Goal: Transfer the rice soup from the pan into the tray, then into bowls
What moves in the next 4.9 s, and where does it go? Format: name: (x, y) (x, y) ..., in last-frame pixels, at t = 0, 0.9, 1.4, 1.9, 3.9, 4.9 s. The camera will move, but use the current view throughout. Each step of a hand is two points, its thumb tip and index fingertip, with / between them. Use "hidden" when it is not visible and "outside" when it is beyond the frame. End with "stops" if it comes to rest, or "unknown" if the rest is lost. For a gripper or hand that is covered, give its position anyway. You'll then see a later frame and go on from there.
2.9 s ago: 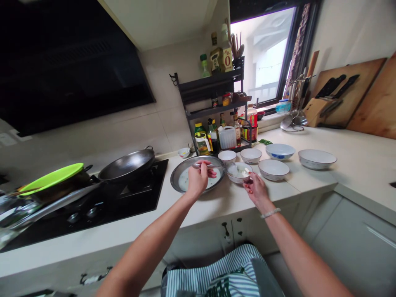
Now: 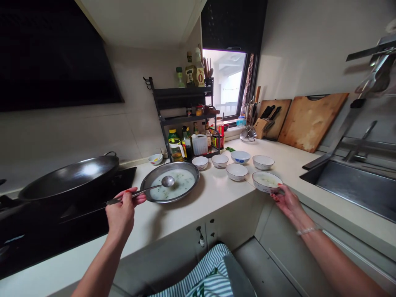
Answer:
metal ladle with dark handle: (148, 189) (149, 190) (149, 190) (163, 184) (183, 197) (186, 180)
large white patterned bowl: (267, 181) (262, 177) (260, 173) stops
small white bowl: (200, 163) (200, 163) (200, 163) (200, 163) (168, 178) (137, 213)
left hand: (132, 192)/(136, 190) (131, 194)/(135, 192) (132, 192)/(137, 192) (158, 184)/(163, 184) (148, 176)/(162, 176) (126, 216)/(132, 211)
right hand: (275, 183)/(277, 184) (268, 176)/(272, 178) (263, 173)/(268, 177) (232, 176)/(235, 174) unknown

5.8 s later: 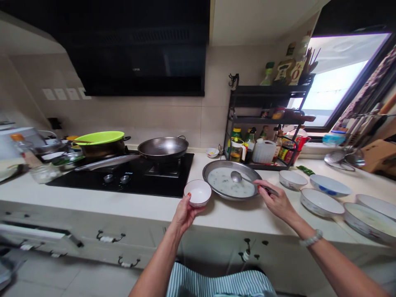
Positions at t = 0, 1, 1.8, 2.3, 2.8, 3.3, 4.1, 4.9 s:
metal ladle with dark handle: (251, 182) (245, 188) (240, 182) (244, 189) (238, 181) (250, 186) (254, 183) (255, 184)
right hand: (258, 189)/(252, 185) (253, 191)/(245, 192) (247, 181)/(242, 183) (258, 200)/(247, 204) (248, 190)/(243, 195) (259, 187)/(254, 187) (261, 185)/(259, 184) (265, 179)/(268, 181)

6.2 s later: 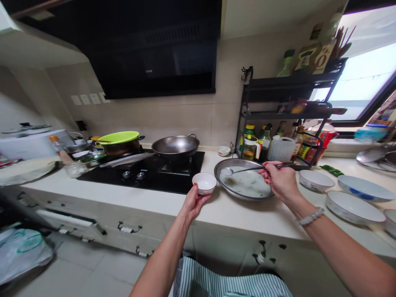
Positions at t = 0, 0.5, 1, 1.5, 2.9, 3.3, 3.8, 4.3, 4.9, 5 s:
metal ladle with dark handle: (251, 169) (242, 167) (224, 186) (238, 179) (254, 174) (254, 173) (254, 173) (243, 170) (223, 187) (223, 188)
right hand: (261, 163)/(264, 164) (249, 161)/(253, 163) (233, 196)/(228, 193) (250, 174)/(253, 176) (263, 169)/(267, 170) (264, 168)/(267, 169) (263, 168)/(266, 169) (250, 163)/(253, 166) (232, 195)/(226, 193) (232, 197)/(226, 195)

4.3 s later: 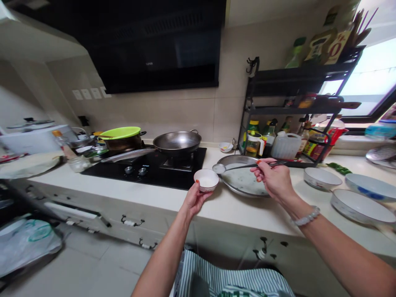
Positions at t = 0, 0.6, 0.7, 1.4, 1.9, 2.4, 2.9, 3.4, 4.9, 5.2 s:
metal ladle with dark handle: (246, 167) (225, 184) (225, 184) (249, 174) (253, 173) (257, 172) (257, 171) (257, 171) (235, 179) (250, 168)
right hand: (253, 159)/(257, 163) (234, 192)/(228, 189) (234, 194)/(228, 191) (253, 172)/(254, 173) (261, 166)/(265, 169) (266, 166)/(270, 168) (267, 166)/(271, 168) (266, 166)/(270, 168) (243, 176)/(244, 176) (259, 165)/(263, 167)

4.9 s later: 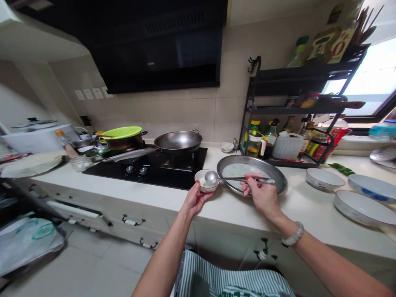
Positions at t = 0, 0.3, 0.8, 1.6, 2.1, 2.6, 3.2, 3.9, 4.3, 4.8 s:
metal ladle with dark handle: (236, 179) (251, 169) (248, 175) (261, 173) (261, 173) (261, 173) (237, 172) (242, 176) (247, 174) (253, 175)
right hand: (244, 176)/(245, 177) (261, 165)/(265, 167) (257, 173)/(259, 174) (272, 169)/(275, 170) (271, 169)/(275, 170) (271, 167)/(275, 169) (244, 167)/(245, 169) (252, 172)/(256, 175) (251, 172)/(254, 173) (263, 170)/(268, 171)

